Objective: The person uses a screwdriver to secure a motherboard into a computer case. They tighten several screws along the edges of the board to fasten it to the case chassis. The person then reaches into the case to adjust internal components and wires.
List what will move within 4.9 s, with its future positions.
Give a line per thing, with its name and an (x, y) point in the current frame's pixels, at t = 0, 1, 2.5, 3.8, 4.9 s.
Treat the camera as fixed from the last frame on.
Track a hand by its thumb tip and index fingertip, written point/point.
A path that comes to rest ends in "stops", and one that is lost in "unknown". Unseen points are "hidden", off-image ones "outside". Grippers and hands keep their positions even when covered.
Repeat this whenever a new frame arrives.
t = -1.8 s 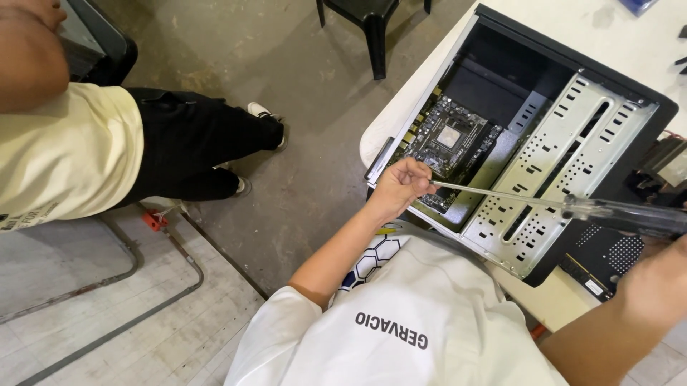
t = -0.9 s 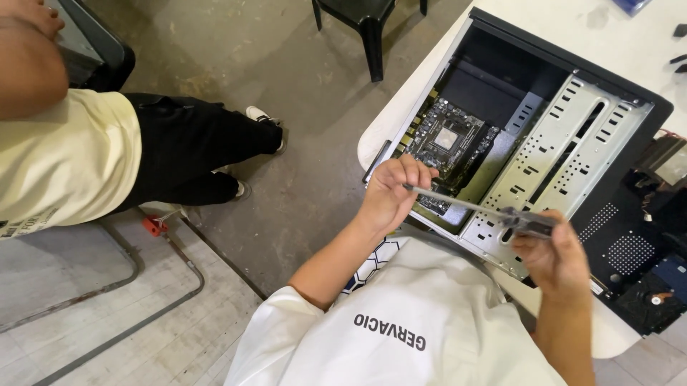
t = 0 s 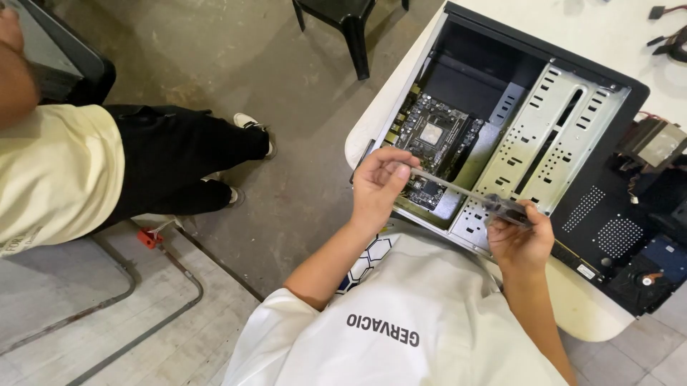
long screwdriver with clear dark handle: (485, 200) (421, 176) (379, 171) (529, 202) (533, 190)
left hand: (407, 169)/(408, 154) (359, 164)/(362, 151) (389, 179)/(388, 155) (400, 177)/(402, 164) (405, 174)/(408, 168)
right hand: (531, 207)/(524, 209) (438, 184)/(444, 173) (380, 176)/(394, 164) (629, 221)/(614, 208) (622, 198)/(614, 187)

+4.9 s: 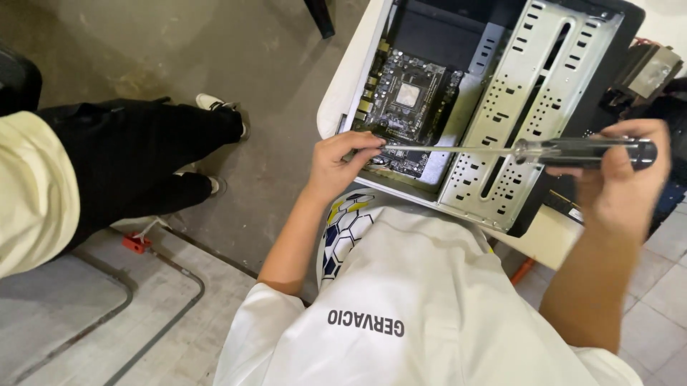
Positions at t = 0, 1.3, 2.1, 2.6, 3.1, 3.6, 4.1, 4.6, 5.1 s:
long screwdriver with clear dark handle: (521, 151) (500, 149) (381, 137) (376, 135) (364, 156) (353, 132) (347, 123) (337, 125) (334, 132)
small metal screw: (382, 147) (399, 113) hidden hidden hidden hidden hidden hidden hidden
left hand: (380, 152)/(382, 145) (396, 115)/(400, 109) (331, 95)/(336, 89) (337, 98)/(343, 93) (339, 103)/(345, 97) (352, 148)/(352, 111) (346, 136)/(360, 88) (330, 140)/(348, 106) (352, 156)/(347, 112)
right hand: (619, 151)/(609, 137) (550, 156)/(562, 151) (375, 149)/(407, 135) (369, 142)/(396, 129) (366, 169)/(370, 150) (341, 145)/(364, 129) (356, 140)/(337, 129) (344, 150)/(335, 120) (325, 146)/(336, 122)

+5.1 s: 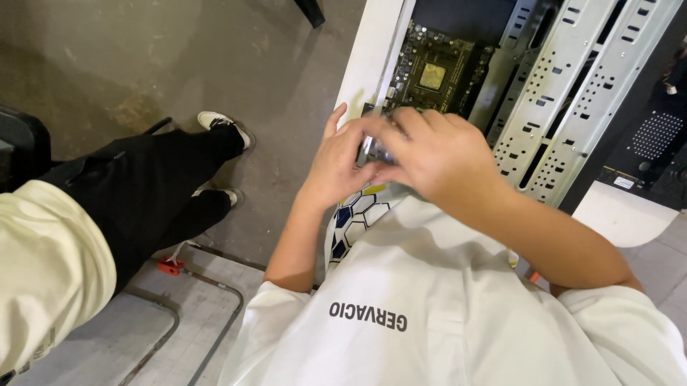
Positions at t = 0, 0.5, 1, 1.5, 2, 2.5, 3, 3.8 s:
left hand: (396, 169)/(384, 124) (394, 174)/(382, 139) (384, 167)/(379, 142) (386, 164)/(378, 119) (395, 175)/(380, 117) (384, 162)/(379, 121) (380, 164)/(377, 119) (406, 186)/(379, 110)
right hand: (372, 170)/(382, 144) (370, 185)/(376, 146) (374, 192)/(378, 157) (379, 186)/(387, 150) (374, 183)/(375, 152) (378, 186)/(389, 148) (378, 180)/(384, 151) (371, 185)/(388, 148)

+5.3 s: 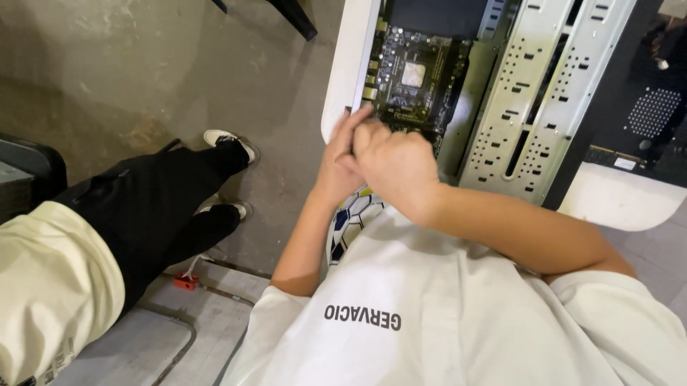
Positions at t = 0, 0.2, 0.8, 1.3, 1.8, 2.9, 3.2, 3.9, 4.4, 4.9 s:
long screwdriver with clear dark handle: (356, 150) (358, 148) (350, 146) (362, 140) (372, 123) (366, 137) (376, 139) (353, 150) (347, 164) (346, 162)
left hand: (385, 156)/(366, 110) (370, 154)/(362, 131) (362, 158)/(355, 116) (372, 148)/(358, 127) (386, 137)/(374, 105) (380, 148)/(371, 116) (391, 150)/(381, 123) (383, 152)/(363, 121) (373, 163)/(367, 120) (361, 162)/(367, 127)
right hand: (362, 149)/(374, 143) (353, 169)/(380, 131) (345, 160)/(370, 132) (386, 117)/(383, 83) (425, 116)/(457, 115) (417, 108)/(449, 114) (419, 114)/(450, 113) (372, 148)/(363, 138) (365, 144)/(359, 127) (369, 152)/(363, 144)

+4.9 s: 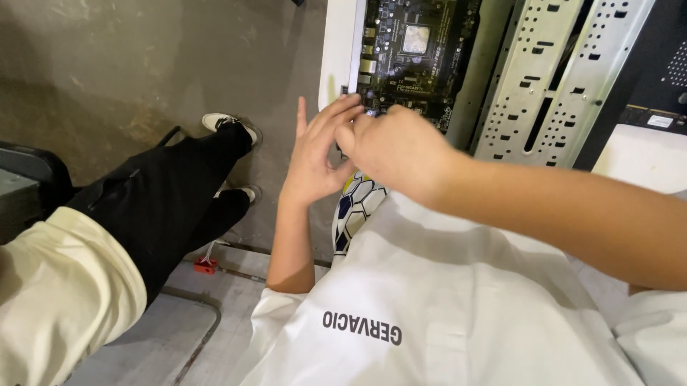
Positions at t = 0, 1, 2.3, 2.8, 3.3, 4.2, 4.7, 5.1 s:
long screwdriver with clear dark handle: (342, 151) (340, 149) (341, 145) (342, 131) (341, 133) (334, 134) (333, 138) (344, 139)
left hand: (359, 149)/(362, 111) (373, 153)/(367, 114) (369, 144)/(351, 113) (365, 149)/(345, 108) (348, 144)/(309, 107) (357, 148)/(316, 101) (352, 145)/(311, 105) (356, 152)/(321, 103)
right hand: (367, 139)/(360, 131) (360, 147)/(345, 139) (375, 143)/(369, 130) (355, 150)/(351, 143) (345, 135)/(336, 132) (346, 137)/(347, 133) (347, 133)/(344, 121) (350, 152)/(345, 154)

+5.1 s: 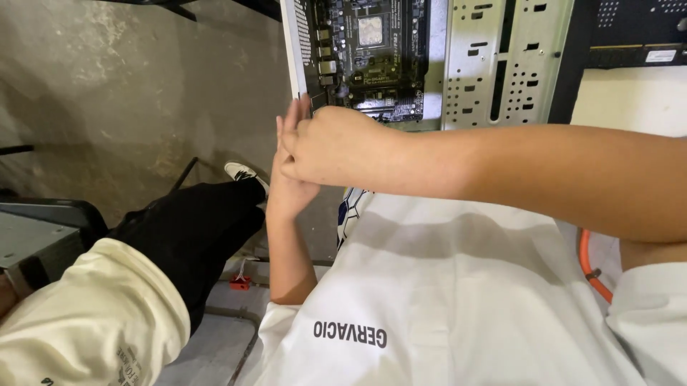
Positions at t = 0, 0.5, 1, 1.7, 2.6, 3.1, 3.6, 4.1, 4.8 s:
long screwdriver with clear dark handle: (306, 142) (308, 140) (375, 100) (380, 107) (460, 94) (562, 75) (558, 100) (528, 126) (534, 88)
small metal screw: hidden hidden hidden hidden (343, 117) (402, 100) (425, 116) (394, 151) (394, 114)
left hand: (324, 152)/(278, 113) (335, 146)/(306, 109) (323, 136)/(311, 106) (316, 128)/(311, 104) (304, 130)/(316, 105) (304, 82)/(305, 65) (416, 7)/outside (363, 108)/(356, 104) (388, 152)/(374, 135)
right hand: (310, 154)/(307, 156) (312, 143)/(305, 149) (407, 94)/(412, 101) (409, 123)/(406, 94) (539, 89)/(561, 55) (626, 63)/(628, 33) (660, 94)/(648, 66) (641, 114)/(642, 88) (649, 78)/(653, 48)

